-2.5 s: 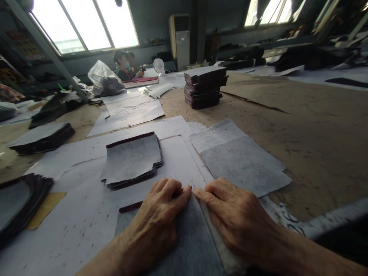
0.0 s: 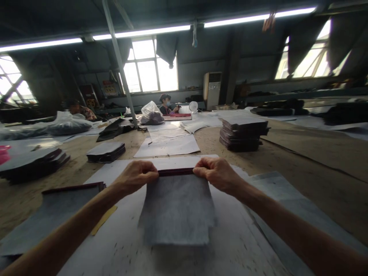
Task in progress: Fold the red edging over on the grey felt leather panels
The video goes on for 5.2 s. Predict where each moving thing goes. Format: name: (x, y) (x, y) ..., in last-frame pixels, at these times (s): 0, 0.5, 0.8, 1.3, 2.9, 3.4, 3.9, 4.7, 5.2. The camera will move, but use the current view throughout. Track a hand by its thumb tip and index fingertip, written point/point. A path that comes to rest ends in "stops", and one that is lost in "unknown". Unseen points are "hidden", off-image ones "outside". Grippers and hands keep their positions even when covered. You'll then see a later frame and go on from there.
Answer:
grey felt panel with red edging: (177, 205) (175, 192) stops
grey felt panel with red edging: (299, 215) (299, 215) (299, 215) (282, 213) hidden hidden outside outside outside
left hand: (157, 175)/(156, 181) (158, 170)/(160, 169) (160, 175)/(164, 170) (175, 195)/(177, 187) (275, 244)/(270, 225) (240, 199)/(245, 227) (185, 258)/(191, 235) (175, 261)/(195, 258) (180, 264)/(195, 260)
right hand: (195, 170)/(198, 176) (189, 168)/(189, 170) (190, 168)/(188, 168) (287, 252)/(277, 237) unknown

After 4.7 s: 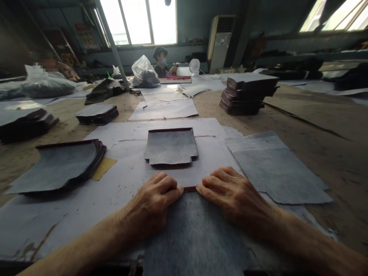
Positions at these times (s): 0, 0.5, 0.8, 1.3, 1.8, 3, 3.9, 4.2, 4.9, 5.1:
grey felt panel with red edging: (194, 234) (194, 233) (190, 233) (195, 234) (200, 228) (197, 226) (194, 231) (193, 230) (179, 227) (185, 225)
left hand: (171, 194)/(188, 192) (175, 195)/(188, 193) (160, 183)/(171, 167) (195, 190)/(209, 180) (204, 192)/(221, 190) (203, 203)/(229, 194) (177, 189)/(190, 179) (159, 182)/(173, 183) (156, 191)/(171, 186) (154, 188)/(172, 183)
right hand: (209, 192)/(197, 190) (204, 196)/(198, 196) (204, 198)/(201, 198) (219, 190)/(209, 179) (240, 206)/(224, 193) (247, 191)/(233, 183) (222, 204)/(206, 198) (225, 189)/(212, 184) (183, 188)/(175, 186) (178, 193)/(169, 194)

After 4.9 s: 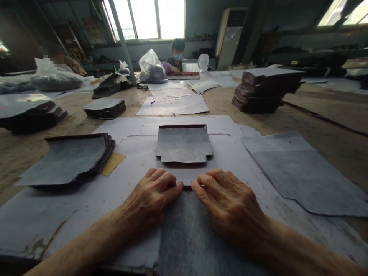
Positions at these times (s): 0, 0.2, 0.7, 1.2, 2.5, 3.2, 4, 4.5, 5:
grey felt panel with red edging: (198, 234) (204, 233) (199, 232) (198, 228) (196, 215) (200, 174) (186, 145) (182, 149) (189, 146)
left hand: (170, 191)/(187, 187) (168, 189)/(188, 184) (160, 226)/(176, 208) (161, 227)/(176, 206) (177, 186)/(181, 194) (163, 152)/(160, 161) (165, 126)/(167, 126) (168, 130)/(169, 128) unknown
right hand: (203, 190)/(192, 188) (196, 196)/(184, 195) (193, 193)/(173, 183) (193, 196)/(167, 184) (215, 188)/(213, 194) (225, 147)/(234, 151) (202, 125)/(202, 126) (200, 130)/(198, 130) (251, 144)/(245, 142)

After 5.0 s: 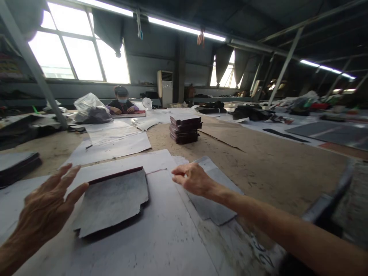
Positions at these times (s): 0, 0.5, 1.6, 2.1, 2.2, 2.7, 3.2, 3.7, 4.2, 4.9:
grey felt panel with red edging: (214, 192) (207, 182) (222, 177) (235, 181) (239, 182) outside outside outside outside outside
right hand: (174, 177)/(171, 175) (223, 210)/(206, 205) (222, 163)/(223, 166) unknown

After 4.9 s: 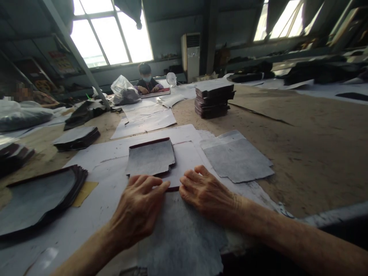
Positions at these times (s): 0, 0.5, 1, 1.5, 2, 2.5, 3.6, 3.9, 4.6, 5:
grey felt panel with red edging: (181, 232) (181, 225) (188, 220) (188, 218) (187, 220) (186, 226) (173, 222) (170, 219) (170, 218) (169, 214)
left hand: (160, 195)/(173, 184) (175, 193)/(188, 180) (192, 188)/(204, 184) (188, 192)/(211, 183) (187, 197)/(208, 182) (181, 190)/(186, 168) (147, 194)/(161, 188) (147, 194)/(161, 192) (141, 219)/(153, 206) (142, 216)/(153, 202)
right hand: (186, 192)/(182, 192) (220, 191)/(209, 190) (221, 198)/(206, 189) (220, 197)/(205, 189) (223, 182)/(214, 178) (212, 191)/(197, 184) (175, 194)/(167, 196) (168, 190)/(160, 192) (166, 191)/(150, 190) (167, 193)/(148, 190)

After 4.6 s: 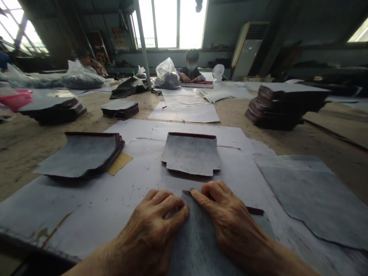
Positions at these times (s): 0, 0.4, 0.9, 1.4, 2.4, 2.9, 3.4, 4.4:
grey felt panel with red edging: (216, 245) (215, 239) (215, 236) (215, 238) hidden (205, 224) (215, 223) (190, 155)
left hand: (177, 225)/(193, 216) (178, 222)/(193, 211) stops

